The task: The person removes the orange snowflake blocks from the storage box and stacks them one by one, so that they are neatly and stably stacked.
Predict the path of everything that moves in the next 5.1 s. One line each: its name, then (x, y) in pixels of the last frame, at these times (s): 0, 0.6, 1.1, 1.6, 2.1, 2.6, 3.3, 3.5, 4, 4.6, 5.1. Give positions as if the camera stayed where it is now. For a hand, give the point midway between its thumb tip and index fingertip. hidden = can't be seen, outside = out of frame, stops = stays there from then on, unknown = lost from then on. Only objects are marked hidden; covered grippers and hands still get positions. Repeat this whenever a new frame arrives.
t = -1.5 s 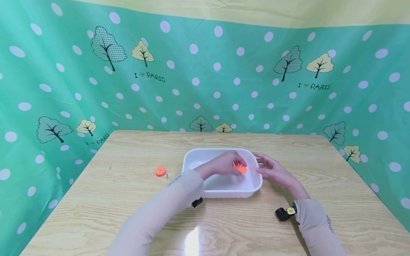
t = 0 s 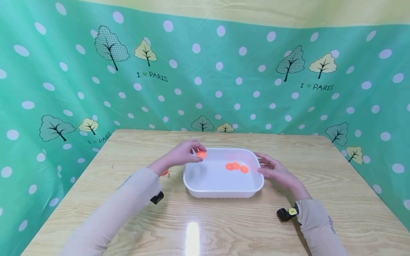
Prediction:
orange snowflake block: (202, 154) (180, 157) (166, 164) (164, 169) stops
left hand: (202, 157) (179, 159) (164, 166) (162, 171) (161, 170) (167, 162) (197, 157) (206, 157) (224, 160) (231, 165) (231, 165)

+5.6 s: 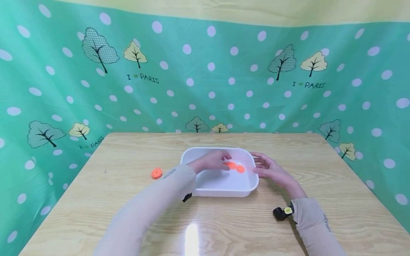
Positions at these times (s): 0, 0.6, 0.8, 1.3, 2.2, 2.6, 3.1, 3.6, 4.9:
orange snowflake block: (227, 165) (227, 167) (227, 168) (228, 169) (228, 159) (222, 153) (203, 150) (184, 152) (156, 170)
left hand: (229, 165) (227, 169) (227, 170) (227, 170) (230, 161) (223, 156) (205, 152) (185, 154) (156, 171)

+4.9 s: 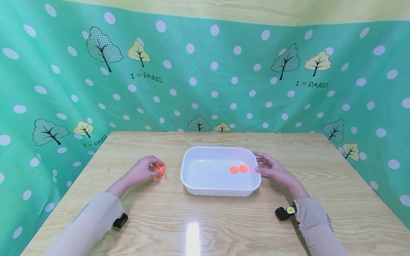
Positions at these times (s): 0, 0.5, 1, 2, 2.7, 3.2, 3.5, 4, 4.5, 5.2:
left hand: (159, 170) (159, 172) (163, 163) (200, 158) (227, 163) (234, 166) (235, 166) (235, 171) stops

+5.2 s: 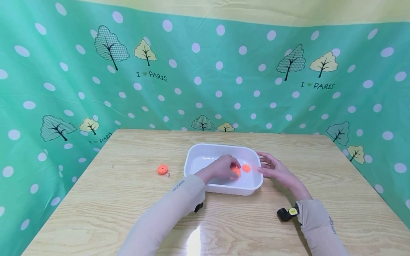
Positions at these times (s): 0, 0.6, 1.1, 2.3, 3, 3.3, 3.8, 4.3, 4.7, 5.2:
orange snowflake block: (236, 171) (237, 160) (226, 157) (183, 157) (164, 165) stops
left hand: (237, 174) (238, 163) (228, 159) (183, 158) (163, 167) (161, 169) (162, 165) (176, 158) (197, 155) (222, 158)

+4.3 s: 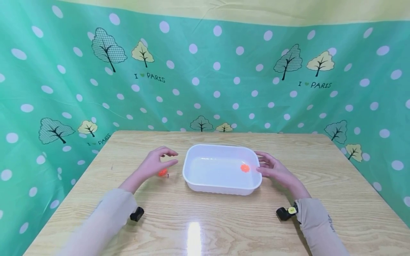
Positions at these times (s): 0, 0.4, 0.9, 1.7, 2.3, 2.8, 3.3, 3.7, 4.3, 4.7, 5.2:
orange snowflake block: (245, 168) (245, 168) (245, 168) (245, 168) (245, 168) (242, 167) (238, 171) (237, 171) (235, 162) (224, 158) (211, 155)
left hand: (174, 159) (196, 156) (220, 158) (239, 164) (242, 167) (244, 173) (240, 175) (239, 174) (238, 165) (226, 161) (214, 157)

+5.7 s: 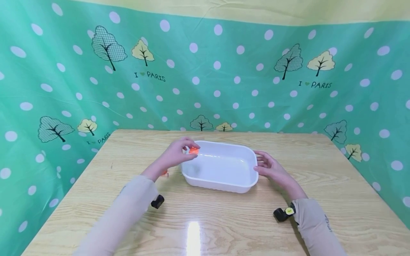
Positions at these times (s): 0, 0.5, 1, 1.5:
orange snowflake block: (194, 151) (177, 154) (166, 163) (161, 167)
left hand: (195, 153) (178, 156) (166, 164) (162, 168)

